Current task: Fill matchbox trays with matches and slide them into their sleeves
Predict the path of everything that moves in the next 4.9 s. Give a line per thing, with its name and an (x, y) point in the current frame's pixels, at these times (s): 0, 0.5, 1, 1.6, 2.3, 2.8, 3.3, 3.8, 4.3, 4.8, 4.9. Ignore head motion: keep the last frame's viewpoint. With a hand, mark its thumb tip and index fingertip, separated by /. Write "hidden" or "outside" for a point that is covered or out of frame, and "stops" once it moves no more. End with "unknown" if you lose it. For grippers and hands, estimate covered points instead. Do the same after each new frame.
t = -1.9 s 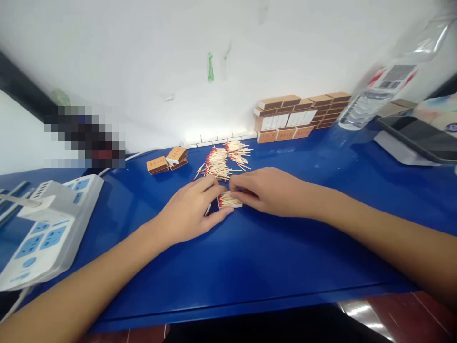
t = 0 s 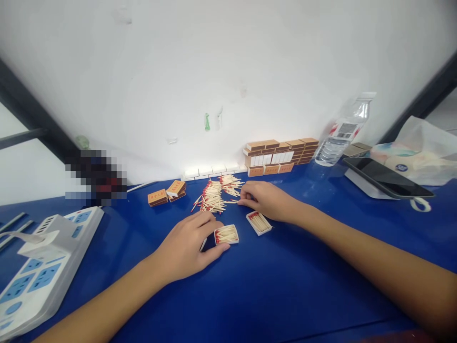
white tray of matches: (226, 235) (226, 235) (225, 235) (226, 235) (224, 230) (223, 221) stops
orange matchbox sleeve: (296, 143) (296, 143) (295, 141) (295, 139) (254, 184) (245, 215) stops
left hand: (227, 243)/(225, 229) (227, 244)/(225, 230) (227, 242)/(225, 230) (227, 244)/(226, 230) (226, 238)/(224, 222) (224, 233)/(220, 214) (224, 235)/(225, 212) (221, 232)/(231, 220) (223, 231)/(230, 223) (223, 232)/(235, 217) (224, 232)/(233, 211)
right hand: (240, 201)/(246, 203) (253, 165)/(257, 169) (290, 138)/(293, 138) (295, 150)/(291, 144) (255, 195)/(255, 176) (247, 223)/(240, 213) (243, 224)/(238, 211) (242, 226)/(240, 214) stops

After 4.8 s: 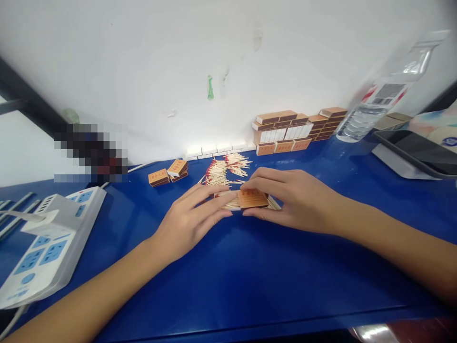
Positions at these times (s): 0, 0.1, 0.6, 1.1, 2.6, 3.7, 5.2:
white tray of matches: (228, 201) (230, 201) (235, 210) hidden hidden hidden hidden
white tray of matches: (272, 204) (272, 204) (272, 204) (272, 204) (267, 205) (242, 213) (237, 208)
white tray of matches: (201, 217) (201, 217) (201, 217) (201, 217) (201, 217) (206, 218) (213, 217)
orange matchbox sleeve: (252, 198) (252, 198) (238, 210) (228, 235) (155, 172) stops
left hand: (227, 214)/(240, 198) (228, 214)/(238, 192) (241, 236)/(228, 184) (243, 275)/(238, 203) (170, 167)/(154, 146) (224, 233)/(209, 217) (226, 227)/(220, 212)
right hand: (249, 210)/(247, 195) (248, 210)/(246, 195) (241, 223)/(229, 200) (244, 230)/(221, 225) (263, 192)/(264, 180) (249, 233)/(262, 207) (250, 219)/(236, 211)

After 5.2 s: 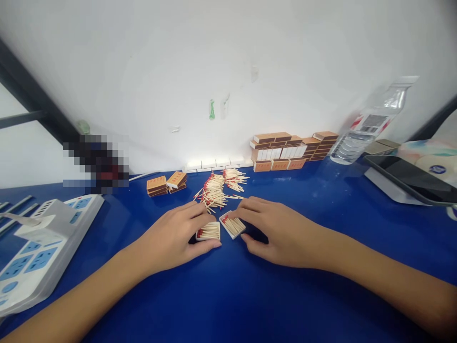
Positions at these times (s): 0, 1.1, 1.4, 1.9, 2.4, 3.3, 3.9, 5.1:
white tray of matches: (232, 224) (227, 233) (227, 233) (227, 233) (227, 233) (227, 233) (224, 219) (223, 220)
orange matchbox sleeve: hidden hidden hidden (322, 136) (329, 134) (267, 201) (260, 202) (246, 215)
orange matchbox sleeve: hidden hidden hidden hidden (333, 140) (281, 213) (287, 226) hidden
left hand: (220, 243)/(215, 227) (222, 244)/(221, 229) (222, 244)/(220, 230) (222, 245)/(221, 229) (222, 244)/(221, 230) (222, 241)/(222, 227) (220, 230)/(218, 215) (218, 231)/(224, 210)
right hand: (244, 236)/(232, 226) (307, 134)/(306, 139) (327, 128)/(330, 125) (320, 141)/(318, 136) (325, 137)/(322, 132) (271, 218)/(272, 200) (257, 211)/(255, 204) (244, 228)/(234, 215)

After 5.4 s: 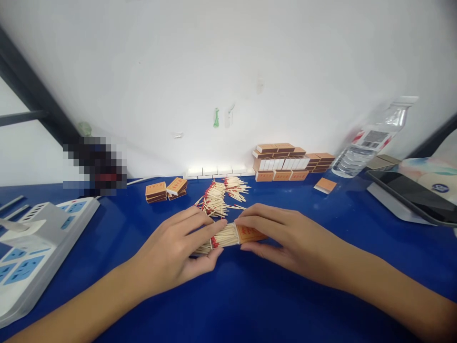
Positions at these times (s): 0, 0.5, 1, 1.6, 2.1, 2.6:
left hand: (218, 245)/(234, 225) (219, 247)/(236, 226) (224, 254)/(238, 231) (218, 249)/(238, 235) (219, 253)/(239, 243) (221, 254)/(238, 242)
right hand: (248, 246)/(235, 232) (247, 245)/(234, 229) (242, 248)/(233, 232) (241, 245)/(232, 231) (237, 250)/(230, 234) (237, 250)/(232, 224)

